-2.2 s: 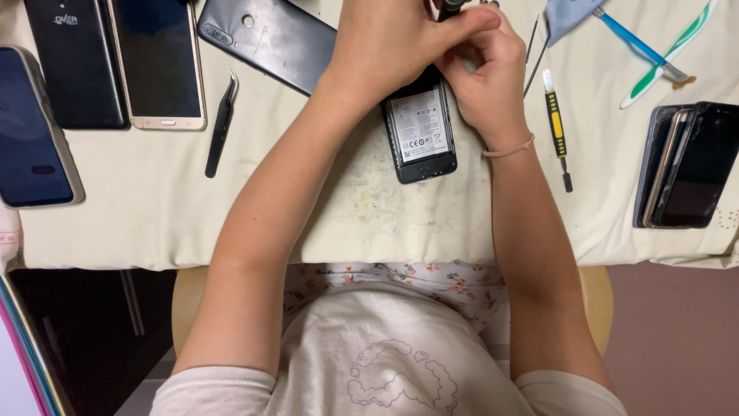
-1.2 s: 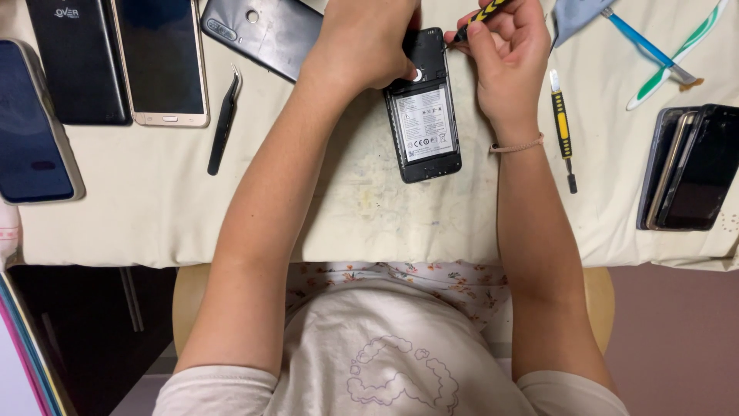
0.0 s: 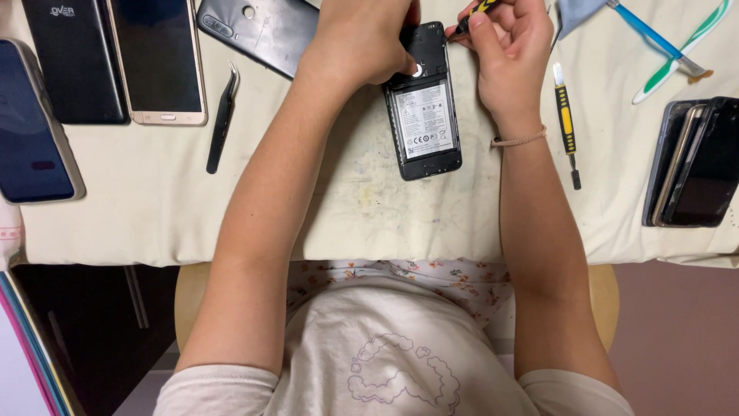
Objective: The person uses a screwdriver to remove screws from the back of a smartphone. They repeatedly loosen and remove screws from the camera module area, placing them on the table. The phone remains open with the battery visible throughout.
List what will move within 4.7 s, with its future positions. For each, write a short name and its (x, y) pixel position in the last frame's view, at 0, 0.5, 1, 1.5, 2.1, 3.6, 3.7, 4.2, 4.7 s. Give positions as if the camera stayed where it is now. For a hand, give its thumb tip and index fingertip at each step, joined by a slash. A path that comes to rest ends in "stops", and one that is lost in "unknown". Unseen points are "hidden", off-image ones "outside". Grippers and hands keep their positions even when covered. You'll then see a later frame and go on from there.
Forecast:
left hand: (411, 71)/(406, 31) (412, 70)/(407, 28) (410, 70)/(408, 29) (410, 70)/(407, 29) (411, 71)/(407, 28) (424, 67)/(411, 15) (418, 74)/(413, 27) stops
right hand: (474, 10)/(482, 2) (475, 11)/(484, 3) (471, 14)/(481, 2) (474, 13)/(487, 2) (472, 13)/(485, 0) (473, 10)/outside (470, 10)/outside (475, 6)/outside (477, 8)/outside

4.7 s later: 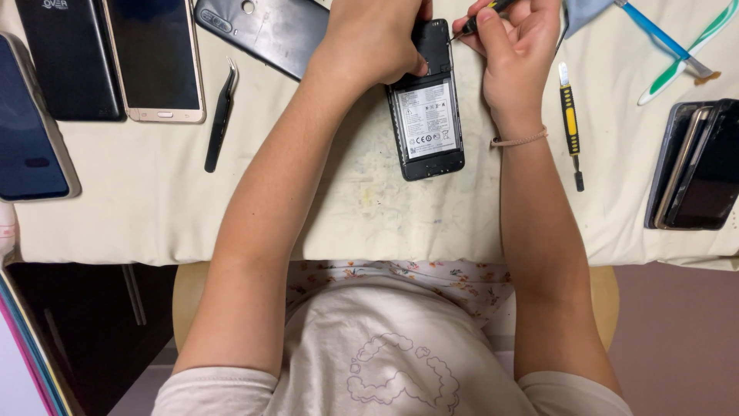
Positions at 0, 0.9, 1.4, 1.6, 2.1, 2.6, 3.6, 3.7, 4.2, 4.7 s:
black and yellow screwdriver: (498, 5) (472, 18) (474, 20) (533, 8) (466, 34) (459, 36) (446, 35) (444, 37) (446, 40) (484, 24)
left hand: (422, 74)/(418, 24) (435, 44)/(419, 31) stops
right hand: (482, 5)/outside (477, 3)/outside outside/(484, 9) (500, 28)/(513, 15) (463, 50)/(457, 45) (458, 48)/(457, 38) (453, 54)/(466, 45) (453, 56)/(465, 45) (456, 55)/(467, 45) (482, 40)/(486, 34)

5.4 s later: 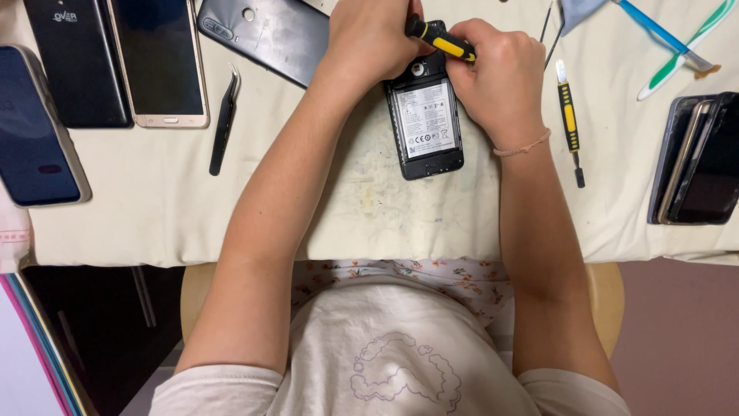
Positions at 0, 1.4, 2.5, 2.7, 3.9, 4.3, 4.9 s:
black and yellow screwdriver: (453, 46) (451, 29) (538, 4) outside (569, 34) (526, 57) (537, 58)
open black smartphone with exposed battery: (423, 102) (423, 102) (423, 102) (423, 102) (428, 98) (447, 96) (455, 91)
left hand: (423, 50)/(410, 23) (431, 43)/(411, 22) (429, 45)/(410, 28) (430, 45)/(411, 27) (432, 60)/(423, 30) (438, 43)/(463, 33) (438, 58)/(445, 38)
right hand: (461, 55)/(453, 38) (464, 47)/(466, 30) outside outside/(493, 12) (517, 23)/(513, 10) (495, 38)/(532, 30) (508, 35)/(552, 29)

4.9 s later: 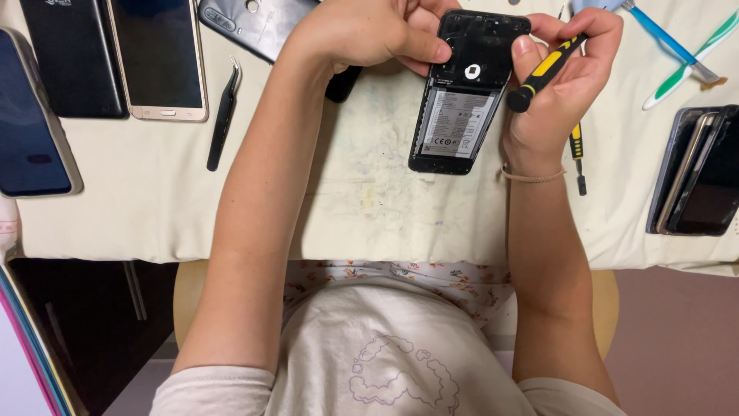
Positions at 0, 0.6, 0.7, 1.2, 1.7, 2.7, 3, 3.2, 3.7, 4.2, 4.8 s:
black and yellow screwdriver: (551, 64) (555, 60) (556, 59) (548, 38) (528, 42) (471, 25) (485, 12) (485, 34) (490, 37) (484, 27) (461, 26)
open black smartphone with exposed battery: (464, 94) (466, 94) (467, 98) (460, 132) stops
left hand: (447, 59)/(455, 39) (440, 70)/(473, 37) (445, 72)/(469, 48) (436, 103)/(410, 79) (437, 102)/(408, 81) (483, 28)/(486, 14) (488, 27)/outside (484, 46)/outside (504, 59)/outside (511, 52)/(507, 0) (521, 42)/(443, 18)
right hand: (523, 39)/(567, 35) (524, 39)/(567, 33) (544, 29)/(574, 22) (509, 22)/(482, 47) (476, 37)/(463, 55) (434, 56)/(469, 36) (456, 48)/(465, 48) (455, 60)/(466, 55) (469, 52)/(480, 48) (464, 51)/(471, 31) (441, 60)/(452, 36)

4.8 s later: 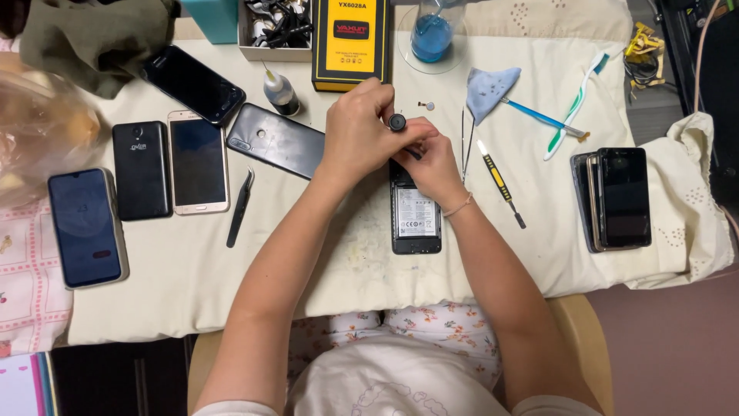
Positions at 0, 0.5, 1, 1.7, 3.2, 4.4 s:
black and yellow screwdriver: (396, 127) (410, 133) (409, 124) (409, 112) (449, 101) (436, 129)
left hand: (433, 130)/(380, 123) (429, 138)/(413, 123) (423, 134)/(390, 123) (404, 92)/(393, 82) (403, 135)/(405, 142) (367, 96)/(383, 95)
right hand: (391, 149)/(395, 134) (391, 148)/(396, 126) (393, 147)/(408, 135) (401, 139)/(400, 118) (423, 125)/(434, 109) (419, 152)/(430, 132)

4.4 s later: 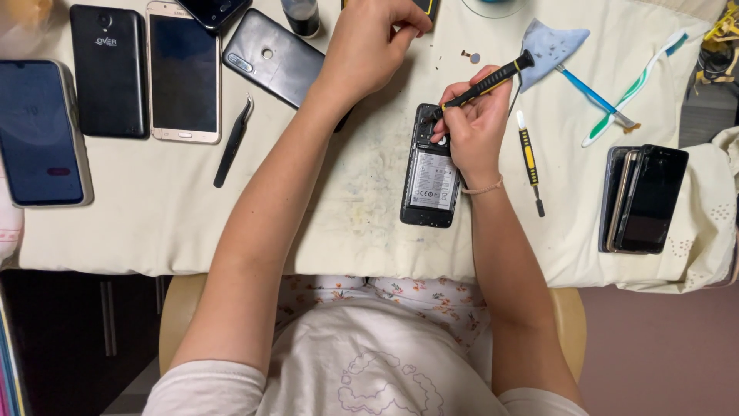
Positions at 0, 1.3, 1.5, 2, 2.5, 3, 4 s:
black and yellow screwdriver: (483, 87) (480, 86) (476, 86) (452, 99) (449, 108) (447, 114) (441, 100)
left hand: (410, 27)/(429, 31) (417, 22)/(435, 26) (421, 23)/(438, 24) (450, 109)/(446, 89) (444, 118)/(485, 99) (454, 125)/(465, 106) (452, 101)/(446, 84)
right hand: (455, 111)/(475, 88) (454, 113)/(472, 88) (450, 116)/(467, 89) (448, 119)/(440, 111) (443, 120)/(444, 114) (445, 120)/(452, 109) (437, 116)/(435, 106)

